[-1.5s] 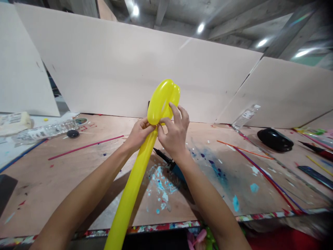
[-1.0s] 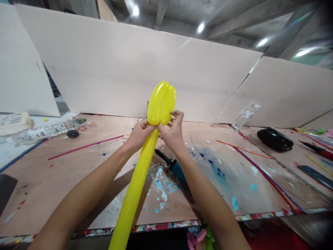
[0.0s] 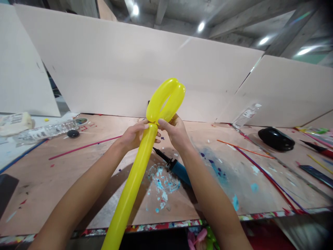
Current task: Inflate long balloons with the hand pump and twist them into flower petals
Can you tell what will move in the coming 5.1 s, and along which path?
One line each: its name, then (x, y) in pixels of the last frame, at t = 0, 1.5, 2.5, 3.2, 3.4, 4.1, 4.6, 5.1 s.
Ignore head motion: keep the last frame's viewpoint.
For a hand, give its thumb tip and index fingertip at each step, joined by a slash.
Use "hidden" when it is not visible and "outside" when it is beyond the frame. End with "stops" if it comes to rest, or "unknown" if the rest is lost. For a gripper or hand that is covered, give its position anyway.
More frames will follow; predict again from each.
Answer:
long yellow balloon: (148, 141) (140, 138) (143, 144) (142, 123) (151, 131) (158, 132) (164, 134) (152, 144)
teal and black hand pump: (178, 169) (178, 169) (178, 169) (203, 170) (192, 154) (183, 129) stops
left hand: (151, 127)/(159, 122) (142, 117)/(138, 115) (148, 127)/(150, 121) (155, 123)/(148, 125) (148, 120)/(150, 121) (143, 115)/(143, 114) (147, 132)/(147, 122) (115, 103)/(123, 105)

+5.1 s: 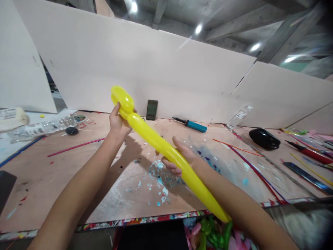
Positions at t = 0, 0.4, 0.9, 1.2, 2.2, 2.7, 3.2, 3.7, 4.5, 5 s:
long yellow balloon: (156, 141) (159, 137) (158, 133) (159, 131) (160, 132) (159, 129) (164, 137) (169, 138) (168, 137) (168, 142)
left hand: (121, 101)/(128, 103) (158, 132)/(164, 122) (160, 140)/(163, 128) (165, 136)/(163, 131) (158, 126)/(159, 120) (155, 119)/(152, 115) (141, 111)/(136, 107) (154, 139)/(159, 134) (158, 139)/(163, 141) (158, 143)/(164, 140)
right hand: (171, 138)/(162, 159) (165, 134)/(155, 143) (164, 133)/(154, 144) (157, 143)/(158, 145) (159, 141)/(159, 146) (163, 133)/(160, 135) (168, 145)/(172, 147) (176, 136)/(178, 144) (179, 133)/(173, 134) (175, 139)/(171, 143)

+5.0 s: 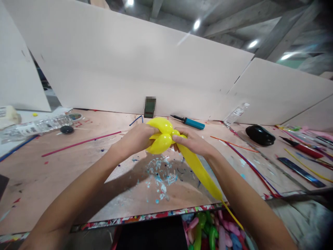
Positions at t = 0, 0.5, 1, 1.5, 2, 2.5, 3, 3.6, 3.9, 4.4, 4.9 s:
long yellow balloon: (165, 140) (164, 142) (163, 143) (166, 138) (168, 137) (167, 139) (168, 140) (169, 138) (170, 139) (171, 139) (173, 140)
left hand: (155, 141)/(161, 138) (159, 146)/(164, 142) (154, 144)/(156, 143) (156, 131)/(157, 130) (158, 130)/(159, 126) (153, 131)/(153, 130) (158, 131)/(158, 128) (158, 128)/(157, 126) (160, 129)/(159, 128) (159, 127)/(155, 120) (162, 133)/(160, 132)
right hand: (173, 137)/(169, 141) (167, 143)/(163, 144) (164, 144)/(163, 147) (171, 137)/(168, 138) (175, 136)/(170, 136) (172, 139)/(172, 137) (174, 140)/(171, 135) (174, 140)/(171, 138) (176, 139)/(172, 139) (178, 137)/(177, 136) (180, 136)/(179, 135)

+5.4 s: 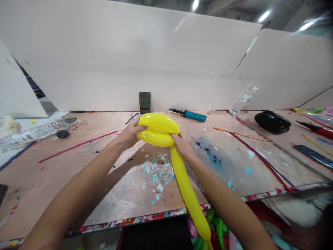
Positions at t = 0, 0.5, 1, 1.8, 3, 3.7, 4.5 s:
long yellow balloon: (164, 136) (163, 137) (166, 134) (161, 139) (164, 154) (167, 152) (169, 168)
left hand: (149, 127)/(153, 120) (144, 126)/(153, 123) (153, 134)/(162, 128) (116, 144)/(124, 137) (137, 166)/(143, 146) (149, 159)/(159, 142) (157, 157)/(147, 115)
right hand: (171, 135)/(168, 133) (169, 137)/(166, 134) (169, 134)/(168, 132) (169, 151)/(168, 146) (172, 161)/(174, 153) (164, 163)/(164, 152) (155, 154)/(154, 151)

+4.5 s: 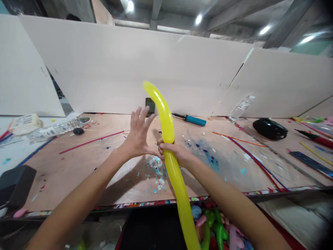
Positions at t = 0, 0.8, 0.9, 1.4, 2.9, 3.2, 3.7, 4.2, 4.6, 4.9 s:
long yellow balloon: (171, 158) (169, 161) (170, 162) (162, 169) (166, 134) (167, 128) (191, 112) (167, 132) stops
left hand: (161, 150)/(155, 115) (153, 120)/(151, 117) (150, 121)/(151, 115) (139, 115)/(140, 116) (163, 140)/(156, 145) (159, 128)/(156, 140) (158, 134)/(157, 140) (153, 132)/(155, 140) (153, 139)/(156, 138) (153, 141)/(157, 140)
right hand: (159, 146)/(159, 145) (164, 152)/(159, 158) (166, 153)/(159, 157) (163, 161)/(158, 150) (167, 138)/(167, 136) (167, 126)/(163, 125) (169, 129)/(164, 125) (167, 134)/(164, 126) (171, 131)/(165, 123) (167, 137)/(166, 127)

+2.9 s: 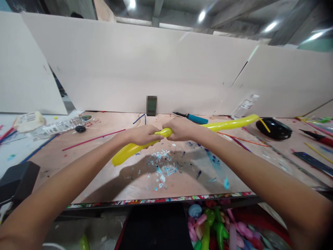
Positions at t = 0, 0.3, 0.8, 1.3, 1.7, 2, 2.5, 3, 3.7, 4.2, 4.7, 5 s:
long yellow balloon: (168, 132) (168, 127) (193, 110) (168, 130) (170, 127) (170, 129) (172, 128) (172, 151) (170, 150) (166, 142) (165, 124) (165, 127)
left hand: (165, 138)/(157, 143) (161, 126)/(158, 138) (159, 132)/(159, 138) (155, 130)/(156, 138) (155, 137)/(157, 136) (154, 139)/(158, 138) (144, 127)/(148, 125) (152, 127)/(166, 127) (153, 132)/(161, 117) (160, 128)/(159, 123) (154, 115)/(156, 109) (155, 119)/(157, 112)
right hand: (169, 136)/(168, 134) (168, 124)/(165, 123) (170, 127)/(165, 123) (169, 132)/(165, 124) (173, 129)/(167, 121) (169, 135)/(167, 125) (169, 135)/(171, 131) (158, 130)/(157, 127) (171, 140)/(161, 153) (161, 139)/(161, 142) (165, 126)/(165, 124) (163, 132)/(164, 121)

